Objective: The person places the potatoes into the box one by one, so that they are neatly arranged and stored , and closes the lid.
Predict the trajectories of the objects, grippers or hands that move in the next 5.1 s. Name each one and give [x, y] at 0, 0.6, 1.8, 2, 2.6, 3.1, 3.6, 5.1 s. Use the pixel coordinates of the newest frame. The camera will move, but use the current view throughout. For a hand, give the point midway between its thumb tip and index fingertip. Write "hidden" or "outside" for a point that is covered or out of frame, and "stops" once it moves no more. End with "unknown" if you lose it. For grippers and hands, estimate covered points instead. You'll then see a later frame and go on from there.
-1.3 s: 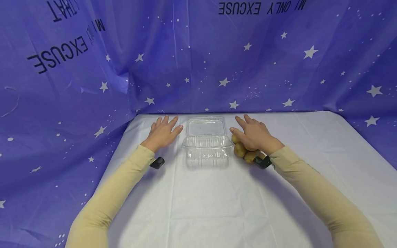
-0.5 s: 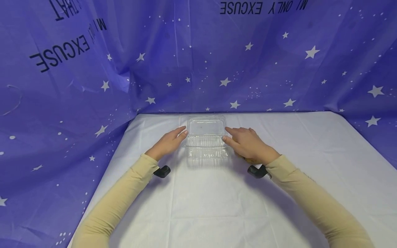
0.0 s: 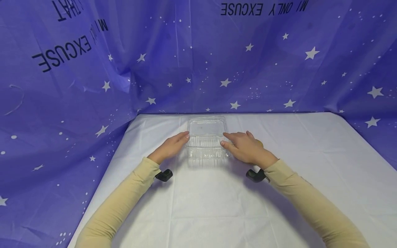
small round yellow potato: hidden [254, 142] [254, 142] [254, 142] [254, 142] [251, 142] [251, 142] [235, 135]
left hand: [187, 134] [188, 141] [186, 145] stops
right hand: [222, 139] [223, 148] [221, 152] [224, 149] [245, 139] [248, 143] [248, 144] [232, 135]

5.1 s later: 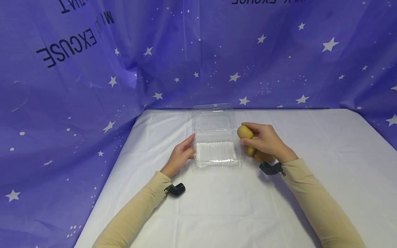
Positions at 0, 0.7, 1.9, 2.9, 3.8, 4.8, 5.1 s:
small round yellow potato: [245, 133] [219, 139] [202, 149] [203, 149] stops
right hand: [241, 132] [215, 140] [199, 150] [200, 149] [212, 140] [271, 134] [272, 135]

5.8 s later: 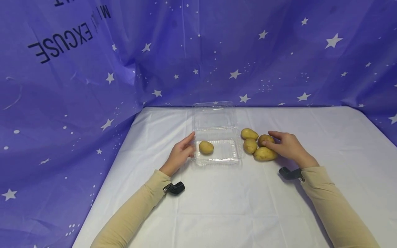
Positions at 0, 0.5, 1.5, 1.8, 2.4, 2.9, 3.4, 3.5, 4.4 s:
brownish round potato: [265, 141] [266, 141] [266, 140] [267, 138] [267, 136] [263, 133] [243, 131] [238, 131] [215, 145]
right hand: [267, 138] [265, 139] [265, 138] [266, 137] [266, 135] [260, 133] [241, 129] [236, 130] [212, 145]

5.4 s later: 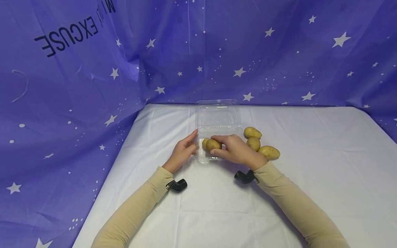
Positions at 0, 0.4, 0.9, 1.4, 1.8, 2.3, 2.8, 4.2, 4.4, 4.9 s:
brownish round potato: [213, 145] [208, 146] [208, 147] [206, 151] stops
right hand: [210, 145] [204, 146] [204, 147] [205, 148] [206, 144] [238, 132] [277, 134] [271, 148] [269, 150] [267, 153]

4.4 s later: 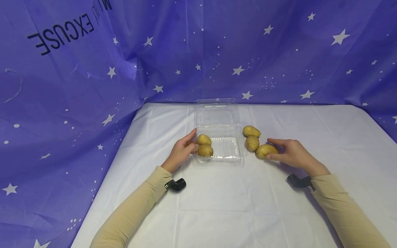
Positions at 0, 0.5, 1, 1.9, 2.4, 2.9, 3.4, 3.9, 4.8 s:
long yellow potato: [267, 152] [267, 151] [267, 151] [267, 152] [268, 151] [271, 148] [265, 143] [248, 133] [223, 135]
right hand: [268, 149] [266, 152] [266, 152] [267, 153] [268, 152] [270, 149] [265, 144] [247, 134] [221, 136]

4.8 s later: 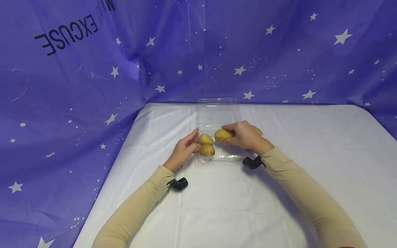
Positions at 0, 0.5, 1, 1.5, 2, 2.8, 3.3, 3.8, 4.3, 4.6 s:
right hand: [223, 135] [220, 138] [219, 139] [221, 137] [225, 133] [261, 126] [265, 133] [264, 135] [259, 140] [257, 141]

